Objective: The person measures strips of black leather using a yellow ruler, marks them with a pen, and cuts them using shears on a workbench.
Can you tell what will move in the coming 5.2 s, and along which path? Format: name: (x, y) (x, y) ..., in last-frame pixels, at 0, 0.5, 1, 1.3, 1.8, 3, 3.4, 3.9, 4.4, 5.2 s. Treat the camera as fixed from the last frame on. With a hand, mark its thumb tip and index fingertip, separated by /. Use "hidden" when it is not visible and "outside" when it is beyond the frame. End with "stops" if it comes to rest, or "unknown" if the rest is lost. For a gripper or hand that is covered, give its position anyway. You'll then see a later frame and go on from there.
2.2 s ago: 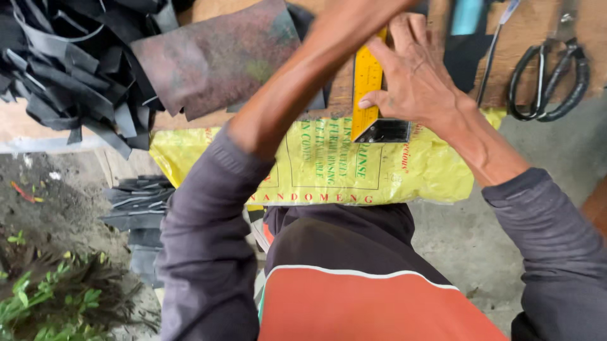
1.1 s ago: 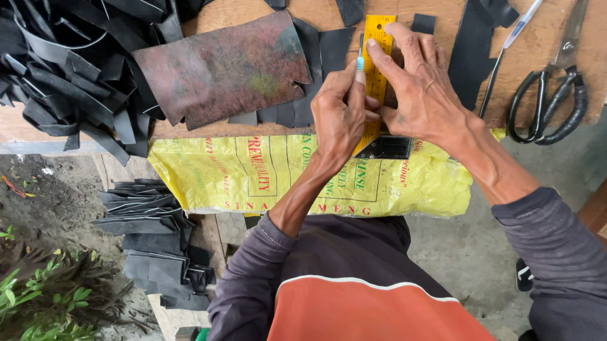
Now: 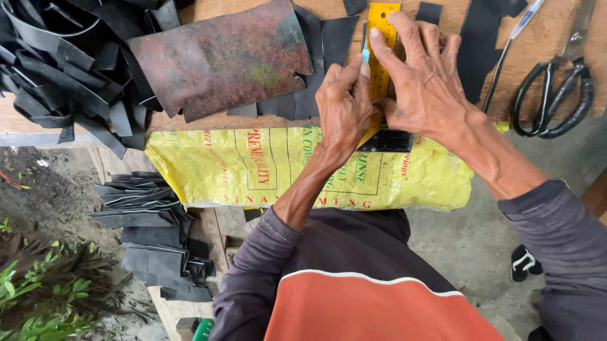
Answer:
yellow try square ruler: (379, 74) (370, 76) (366, 81) (367, 75) (376, 71) (370, 74) (367, 76) (367, 78) (367, 75) (373, 69)
light blue utility knife: (365, 58) (360, 115) (358, 145) (351, 144) (362, 48) (361, 87) (360, 125) (359, 128) (358, 137) (318, 63)
left hand: (366, 67)/(364, 57) (355, 129)/(354, 112) (353, 155)/(352, 141) (345, 152)/(343, 136) (360, 58)/(359, 46) (355, 97)/(357, 98) (352, 140)/(353, 121) (354, 141)/(353, 125) (351, 149)/(352, 137) (307, 84)/(314, 67)
right hand: (389, 105)/(375, 36) (373, 108)/(376, 36) (371, 110)/(373, 35) (370, 109)/(375, 37) (383, 108)/(376, 32) (375, 108)/(373, 37) (369, 107)/(374, 33) (368, 105)/(370, 28) (369, 103)/(374, 28) (365, 99)/(377, 18)

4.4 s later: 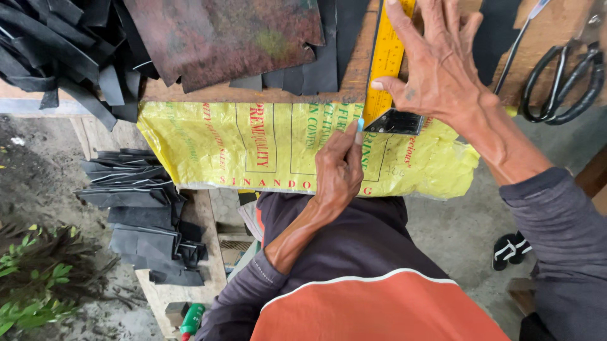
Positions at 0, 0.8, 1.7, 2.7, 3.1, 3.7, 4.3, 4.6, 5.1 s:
yellow try square ruler: (387, 55) (394, 47) (433, 12) (395, 43) outside outside stops
light blue utility knife: (360, 126) (326, 43) outside outside stops
black-handled shears: (571, 57) (571, 57) (571, 57) (571, 57) (571, 57) (571, 57) outside outside (554, 122)
long black leather strip: hidden hidden hidden (401, 16) (410, 15) outside outside outside outside
left hand: (359, 136)/(359, 123) (323, 60)/(329, 43) outside (356, 118)/(361, 111) outside (220, 69)/(219, 57) (402, 51)/(405, 1) (409, 51)/outside (391, 49)/outside
right hand: (378, 88)/(393, 6) (377, 83)/outside (400, 60)/outside (426, 5)/outside (419, 20)/outside (523, 39)/(556, 11) (586, 72)/outside outside (476, 161)/(494, 155)

